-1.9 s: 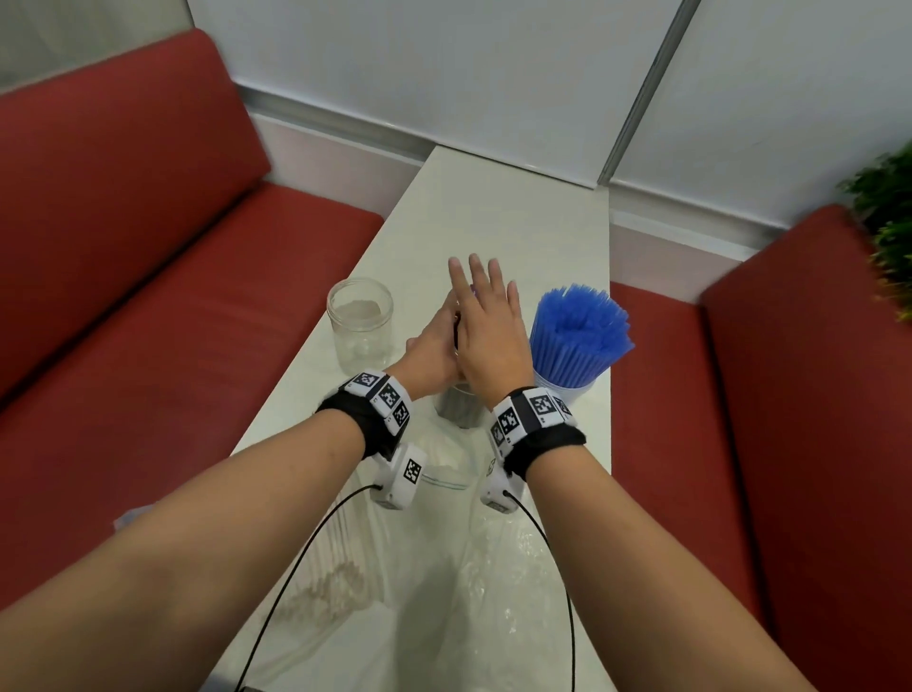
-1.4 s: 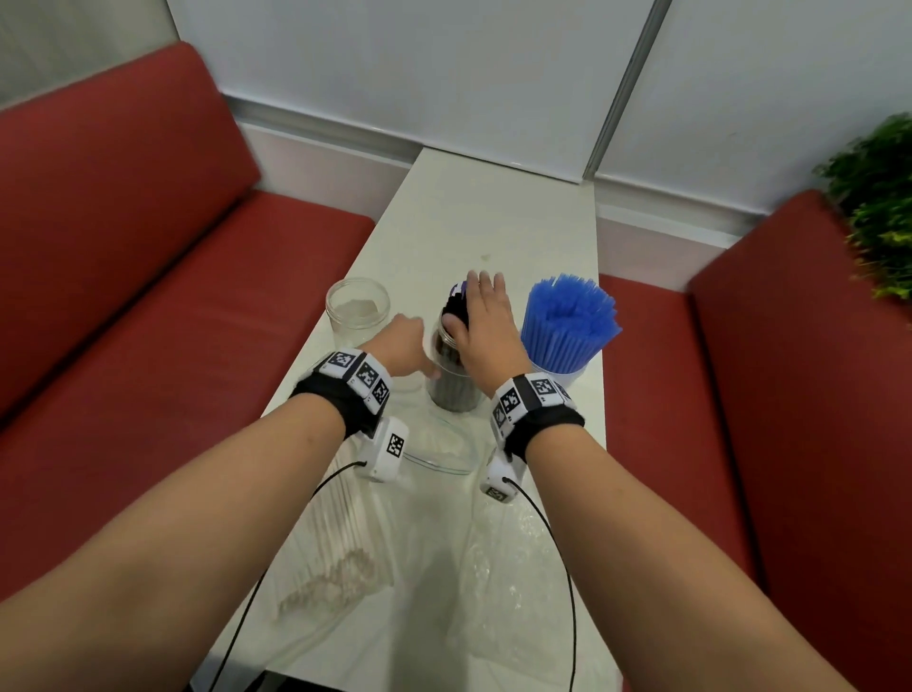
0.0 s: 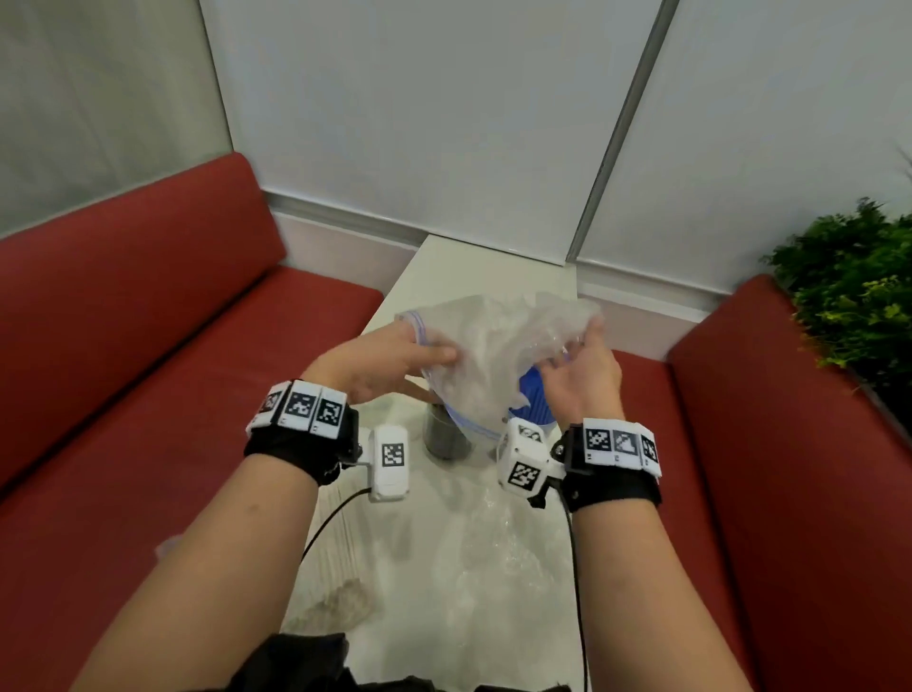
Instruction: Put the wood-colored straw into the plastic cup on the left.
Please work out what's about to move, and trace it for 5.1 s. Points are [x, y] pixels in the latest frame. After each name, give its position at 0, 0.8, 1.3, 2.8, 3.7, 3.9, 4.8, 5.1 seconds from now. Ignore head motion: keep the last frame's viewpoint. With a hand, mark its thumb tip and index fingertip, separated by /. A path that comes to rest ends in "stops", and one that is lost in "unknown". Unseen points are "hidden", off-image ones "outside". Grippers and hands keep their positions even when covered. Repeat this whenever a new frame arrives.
empty clear zip bag: [496, 350] [525, 292] [550, 317] [501, 380] [529, 467] [560, 515] [551, 560] [527, 563]
left hand: [456, 356]/[472, 353] [471, 281]/[452, 269] [448, 321]/[462, 307] [485, 269]/[450, 276] [458, 400]/[475, 417] [534, 424]/[564, 433] [500, 555]/[502, 541] [464, 516]/[469, 512]
right hand: [588, 319]/[562, 325] [593, 343]/[586, 343] [625, 338]/[619, 356] [522, 383]/[539, 406] [635, 405]/[635, 381] [529, 497]/[516, 471] [497, 569]/[518, 522] [490, 590]/[522, 542]

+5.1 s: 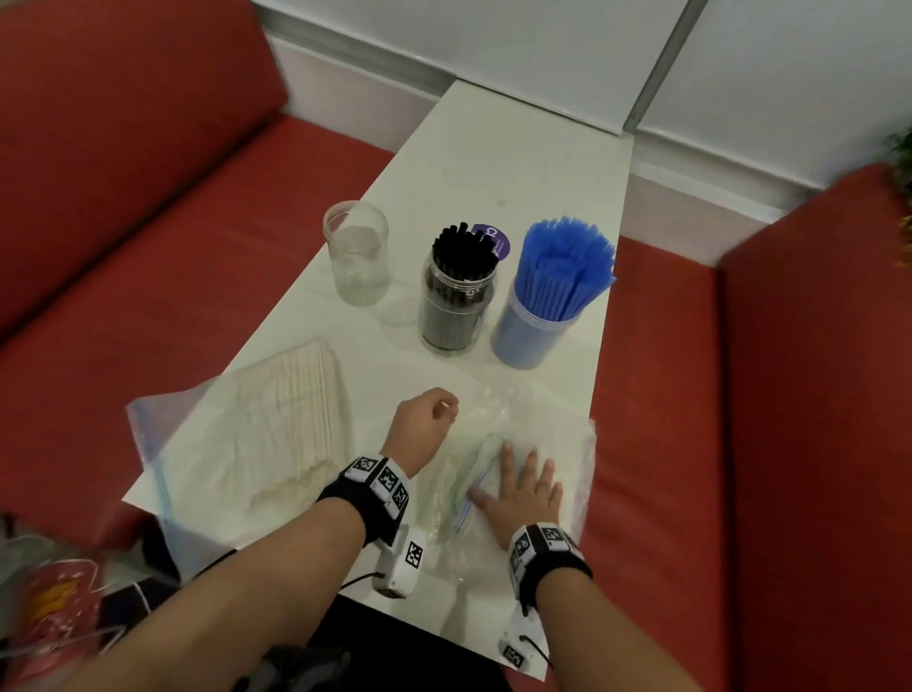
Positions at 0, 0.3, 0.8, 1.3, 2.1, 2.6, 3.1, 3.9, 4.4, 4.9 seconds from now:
empty clear zip bag: [506, 478] [486, 481] [387, 488] stops
zip bag of wood-colored straws: [256, 435] [256, 435] [255, 436] [309, 377] [358, 409] [337, 392] [310, 396] [310, 400] [291, 411] [307, 418]
left hand: [452, 412]/[458, 408] [252, 376]/[231, 346] [207, 389]/[204, 391] [338, 296]/[341, 305] [307, 342]/[291, 368] [314, 317]/[308, 320] [257, 389]/[257, 388] [288, 358]/[288, 354] [270, 355]/[302, 351] [281, 353]/[303, 351]
right hand: [472, 485]/[514, 443] [472, 455]/[505, 433] [372, 403]/[375, 388] [339, 314]/[330, 331] [417, 306]/[428, 317] [346, 371]/[372, 321] [366, 358]/[366, 349] [289, 377]/[275, 374] [292, 413]/[304, 353] [312, 405]/[327, 402]

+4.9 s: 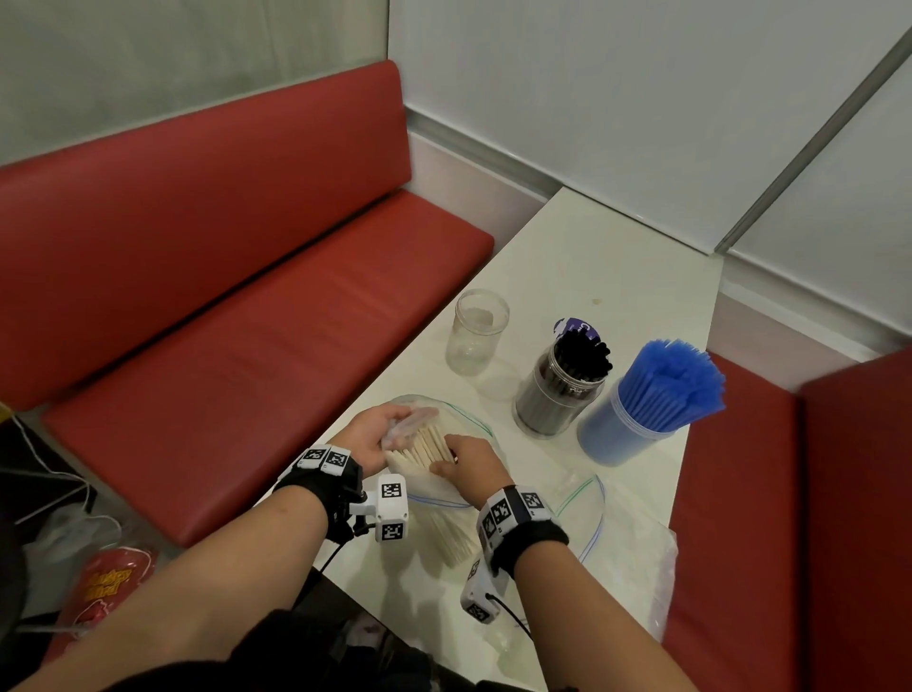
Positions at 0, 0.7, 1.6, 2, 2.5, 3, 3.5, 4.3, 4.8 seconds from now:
zip bag of wood-colored straws: [435, 478] [443, 465] [450, 457] [445, 461] [454, 478] [443, 465] [448, 466] [462, 485] [466, 482]
bunch of wood-colored straws: hidden [456, 425] [496, 285] [470, 327] [482, 349] [487, 346] [487, 346] [487, 346] hidden
bunch of wood-colored straws: hidden hidden hidden hidden hidden hidden [432, 454] [504, 355] [494, 342]
left hand: [412, 413]/[425, 412] [418, 395]/[428, 389] [414, 392]/[425, 399] [409, 398]/[421, 402] [424, 414]/[434, 420] [418, 406]/[427, 404] [430, 403]/[437, 401] [423, 419]/[426, 415] [429, 415]/[429, 397]
right hand: [432, 464]/[448, 466] [455, 445]/[447, 444] [497, 273]/[492, 272] [467, 305]/[475, 310] [463, 342]/[485, 320] [430, 464]/[434, 453] [444, 464]/[446, 465] [508, 333]/[499, 330] [518, 302]/[529, 275]

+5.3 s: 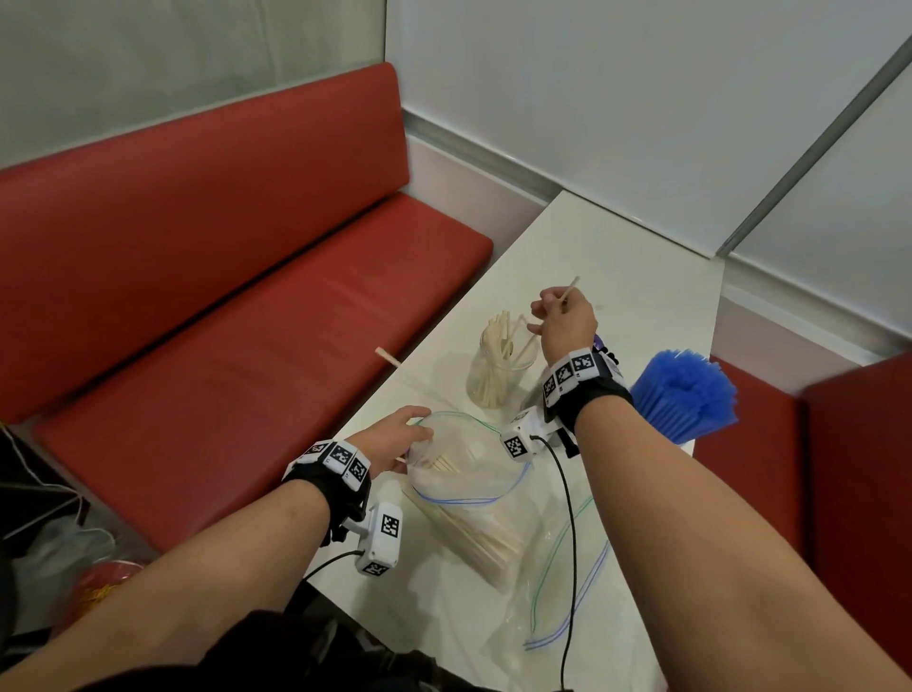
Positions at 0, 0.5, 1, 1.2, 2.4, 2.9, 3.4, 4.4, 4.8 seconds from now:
zip bag of wood-colored straws: [470, 497] [473, 498] [461, 508] [452, 510] [469, 500] stops
single wood-colored straw: [549, 317] [534, 320] [539, 336] [539, 336] hidden hidden hidden hidden hidden
single wood-colored straw: [409, 372] [409, 372] [409, 372] [394, 378] [547, 305] [547, 311] [545, 311] [487, 340] [455, 369]
single wood-colored straw: hidden hidden hidden hidden hidden hidden hidden [473, 340] [443, 355]
left hand: [431, 432]/[434, 415] [427, 438]/[432, 423] [421, 451]/[424, 452] [413, 466]/[416, 470] [486, 299]/[485, 305] unknown
right hand: [556, 300]/[544, 297] [536, 317]/[539, 315] [453, 384]/[447, 388] [443, 395]/[438, 389] [534, 330]/[534, 331] [533, 336]/[533, 330] [529, 332]/[530, 327] [484, 377]/[473, 375] [466, 415]/[460, 421]

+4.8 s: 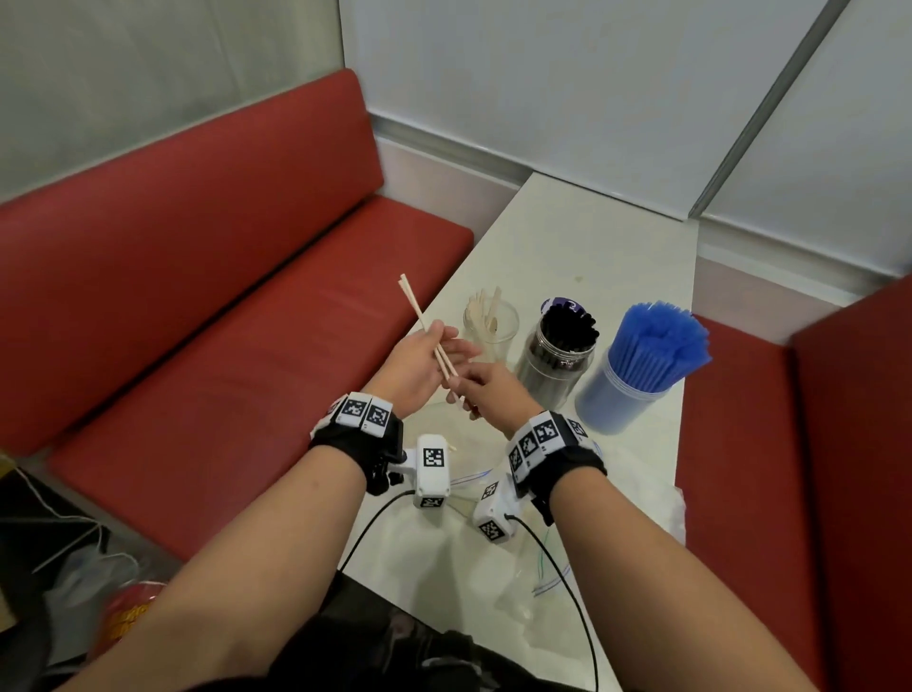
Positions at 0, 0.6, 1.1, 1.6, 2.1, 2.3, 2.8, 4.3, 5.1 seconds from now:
zip bag of wood-colored straws: [463, 478] [463, 478] [463, 478] [463, 478] [463, 478] [463, 478] [463, 478] [493, 471] [474, 473]
single wood-colored straw: [429, 328] [420, 365] [446, 372] [452, 381] [493, 341] hidden hidden hidden hidden
single wood-colored straw: [425, 328] [420, 371] [445, 376] hidden hidden hidden hidden hidden hidden
bunch of wood-colored straws: hidden hidden [472, 439] [476, 403] [511, 342] [513, 341] [547, 279] [511, 294] [488, 332]
left hand: [439, 323]/[459, 337] [430, 356]/[444, 369] [459, 348]/[469, 363] [460, 382]/[468, 400] [506, 331]/[522, 349] [517, 318]/[533, 348] [479, 303]/[511, 339] [460, 445]/[479, 433] [461, 441]/[459, 437]
right hand: [453, 383]/[448, 389] [465, 462]/[463, 462] [487, 440]/[484, 447] [481, 425]/[471, 426] [512, 325]/[509, 329] [516, 313]/[533, 312] [546, 209]/[541, 247] [506, 285]/[510, 292] [473, 426]/[470, 432]

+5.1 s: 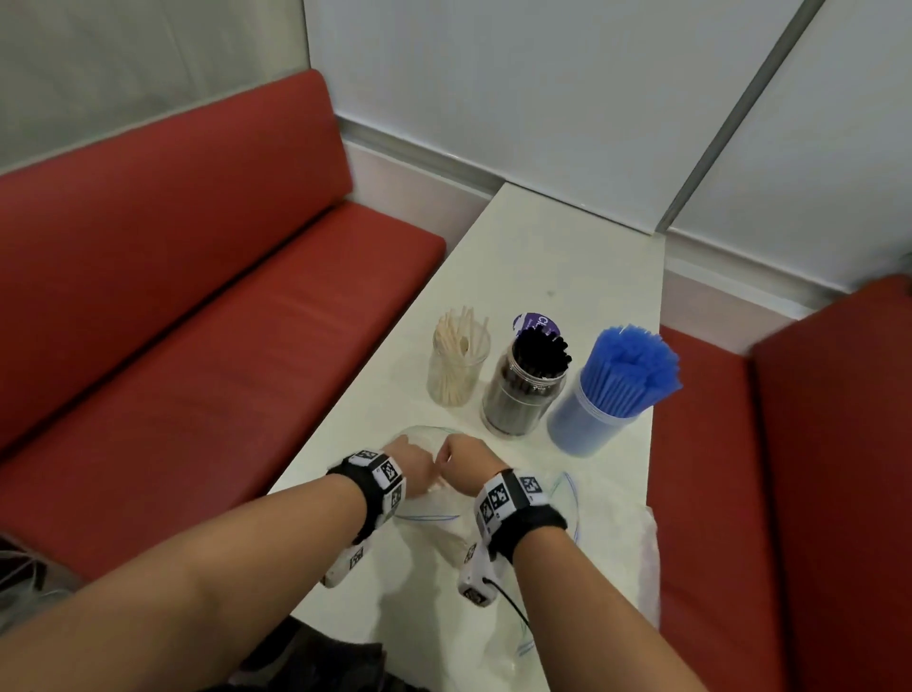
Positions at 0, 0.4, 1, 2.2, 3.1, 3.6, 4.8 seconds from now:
zip bag of wood-colored straws: [445, 507] [441, 528] [454, 525] [454, 525] [449, 521] [442, 504] [449, 492]
bunch of wood-colored straws: hidden hidden [472, 393] [495, 300] [466, 356] stops
left hand: [431, 472]/[429, 467] [413, 489]/[414, 479] [428, 383]/[447, 405] [460, 430]/[459, 454] [439, 490]/[441, 496] [441, 465]/[443, 460] [439, 440]/[421, 453]
right hand: [443, 460]/[440, 464] [416, 494]/[427, 481] [437, 351]/[450, 385] [488, 293]/[488, 296] [481, 339]/[474, 327] [446, 458]/[443, 443] [461, 457]/[470, 443]

